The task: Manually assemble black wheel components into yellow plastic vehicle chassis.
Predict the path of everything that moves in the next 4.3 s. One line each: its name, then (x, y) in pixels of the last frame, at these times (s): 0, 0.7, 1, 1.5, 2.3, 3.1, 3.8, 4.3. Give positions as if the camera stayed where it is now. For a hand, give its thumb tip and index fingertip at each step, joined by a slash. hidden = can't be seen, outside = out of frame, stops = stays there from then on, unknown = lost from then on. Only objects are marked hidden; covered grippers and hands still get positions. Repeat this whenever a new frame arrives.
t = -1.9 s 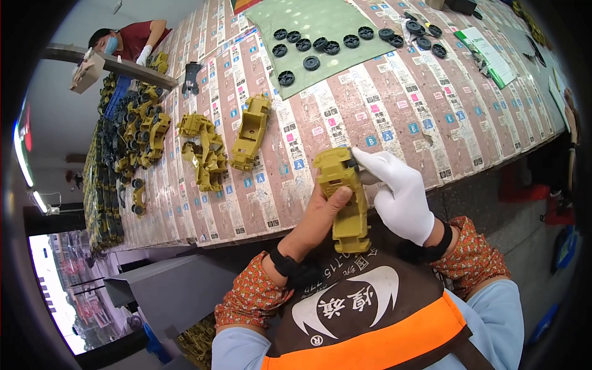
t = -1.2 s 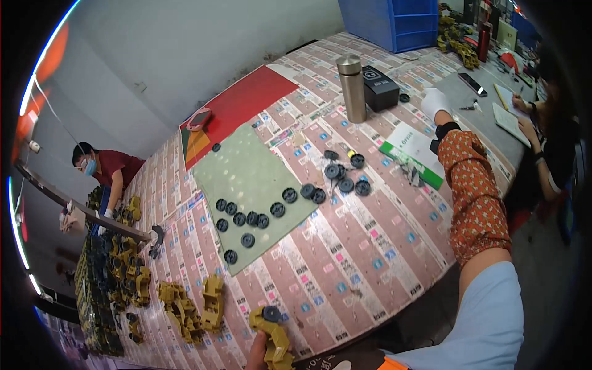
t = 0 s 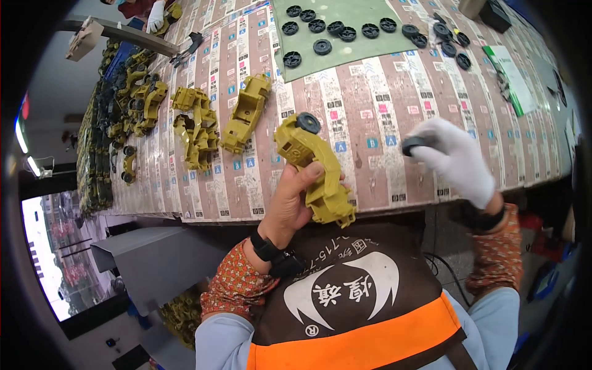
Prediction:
yellow plastic vehicle chassis: (314, 169) (311, 159) (308, 161) (314, 156) (332, 132) (307, 159) (315, 175) (324, 174)
black plastic wheel: (309, 122) (271, 137) (267, 139) (292, 139) hidden hidden hidden hidden
black plastic wheel: (415, 145) (332, 187) (324, 191) hidden hidden hidden hidden (257, 165)
black plastic wheel: (322, 47) (322, 47) (322, 47) (322, 47) (322, 47) (328, 55) (287, 150) (290, 154)
left hand: (318, 166)/(324, 149) (297, 177)/(282, 153) (295, 180)/(276, 156) (309, 182)/(271, 150) (263, 163)/(265, 120) (223, 149)/(255, 129) (250, 167)/(268, 140) (276, 172)/(263, 136)
right hand: (418, 148)/(414, 137) (332, 196)/(329, 177) (340, 203)/(329, 175) (345, 220)/(324, 182) (341, 151)/(339, 143) (328, 63)/(326, 52) (295, 160)/(290, 131) (319, 180)/(298, 138)

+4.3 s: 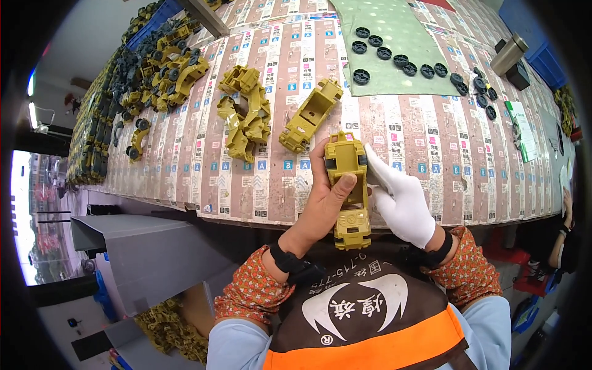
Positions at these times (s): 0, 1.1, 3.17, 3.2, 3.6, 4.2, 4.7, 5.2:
yellow plastic vehicle chassis: (349, 191) (298, 154) (218, 46) stops
yellow plastic vehicle chassis: (233, 129) (233, 129) (233, 129) (233, 129) (240, 130) (195, 145) (347, 171) (360, 202)
black plastic wheel: (362, 160) (280, 121) hidden hidden hidden hidden hidden hidden
black plastic wheel: (361, 77) (343, 152) hidden hidden hidden hidden hidden hidden
black plastic wheel: (427, 71) (427, 71) (427, 71) (427, 71) (427, 71) (427, 73) (413, 137) (405, 144)
left hand: (354, 173)/(332, 138) (287, 139)/(290, 126) (216, 152)/(210, 143) (221, 142)/(212, 134) (245, 111)/(244, 109) (170, 139)/(193, 124) (353, 199)/(335, 137) (348, 174)/(327, 145)
right hand: (381, 189)/(368, 148) (349, 150)/(346, 138) (187, 65)/(195, 51) (200, 67)/(206, 53) (434, 49)/(429, 40) (431, 73)/(431, 66) (420, 143)/(417, 138) (404, 151)/(405, 128)

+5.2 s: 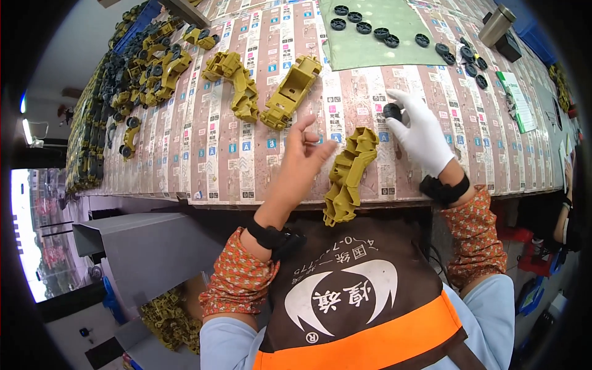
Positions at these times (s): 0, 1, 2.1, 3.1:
yellow plastic vehicle chassis: (350, 176) (327, 182) (343, 190) (313, 167)
black plastic wheel: (392, 113) (354, 138) (354, 155) (316, 121)
left hand: (334, 147)/(312, 121) (328, 154)/(327, 136) (352, 176)/(332, 145) (310, 145)/(308, 129)
right hand: (392, 121)/(392, 97) (360, 147)/(352, 121) (369, 191)/(359, 137) (394, 43)/(399, 37)

